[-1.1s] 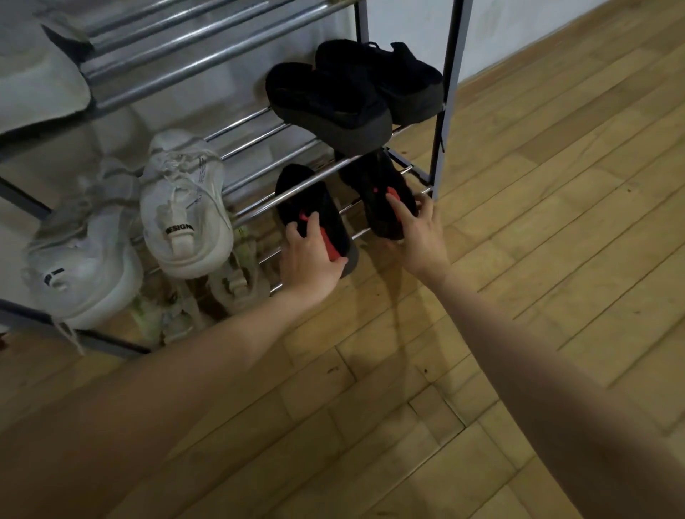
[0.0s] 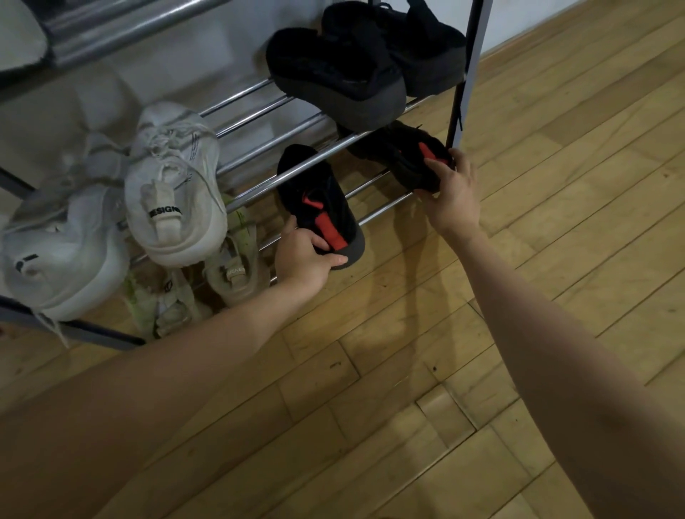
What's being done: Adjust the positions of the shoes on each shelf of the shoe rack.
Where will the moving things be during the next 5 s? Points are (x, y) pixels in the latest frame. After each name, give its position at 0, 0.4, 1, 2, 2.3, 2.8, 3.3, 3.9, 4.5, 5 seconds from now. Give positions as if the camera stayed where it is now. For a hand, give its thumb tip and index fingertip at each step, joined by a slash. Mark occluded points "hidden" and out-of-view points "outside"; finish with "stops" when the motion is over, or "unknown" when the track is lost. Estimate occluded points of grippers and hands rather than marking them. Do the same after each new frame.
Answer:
black shoe with red heel tab: (319, 208) (330, 187) (355, 170) (356, 176) stops
beige and green sneaker: (163, 303) (163, 303) (163, 303) (140, 324) (136, 323) (130, 329) (130, 332) (133, 326) (133, 319) (128, 324)
beige and green sneaker: (236, 262) (236, 262) (236, 262) (209, 278) (185, 290) (188, 290) (193, 292) (195, 285) (206, 279) (206, 278)
left hand: (347, 257)/(330, 250) (362, 227)/(351, 229) (390, 217)/(383, 201) (193, 357)/(160, 320) (190, 355)/(158, 318) (187, 359)/(171, 328) (175, 339)/(182, 342) (185, 335)/(167, 338) (178, 327)/(174, 330) (180, 319)/(178, 325)
right hand: (421, 192)/(428, 158) (433, 194)/(432, 160) (429, 192)/(430, 158) (222, 303)/(259, 259) (192, 305)/(229, 276) (201, 313)/(232, 277) (230, 294)/(247, 302) (235, 281)/(243, 289) (236, 293)/(237, 297) (235, 287)/(228, 297)

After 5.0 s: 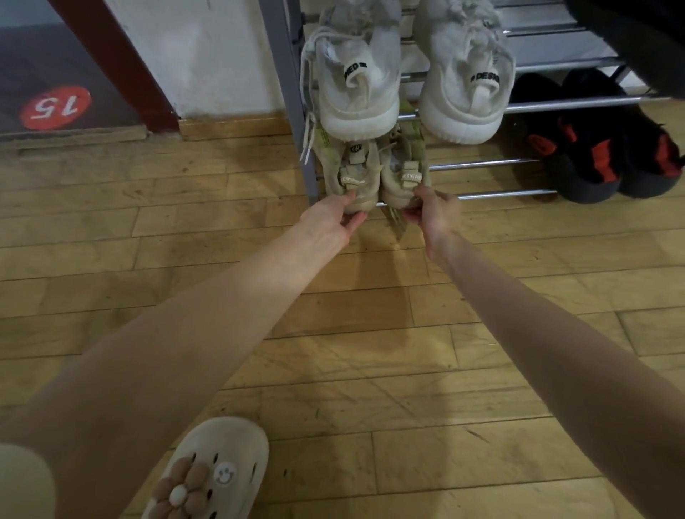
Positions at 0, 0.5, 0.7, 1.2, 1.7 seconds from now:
white sneaker with black lettering: (356, 70) (356, 70) (356, 70) (356, 70) (364, 52)
left hand: (366, 192)/(354, 197) (354, 186)/(343, 201) (353, 231)/(346, 232) (370, 94)/(388, 48) (370, 142)/(383, 73)
right hand: (416, 190)/(408, 195) (412, 187)/(418, 179) (413, 185)/(420, 179) (520, 118)/(558, 96) (441, 114)/(484, 66)

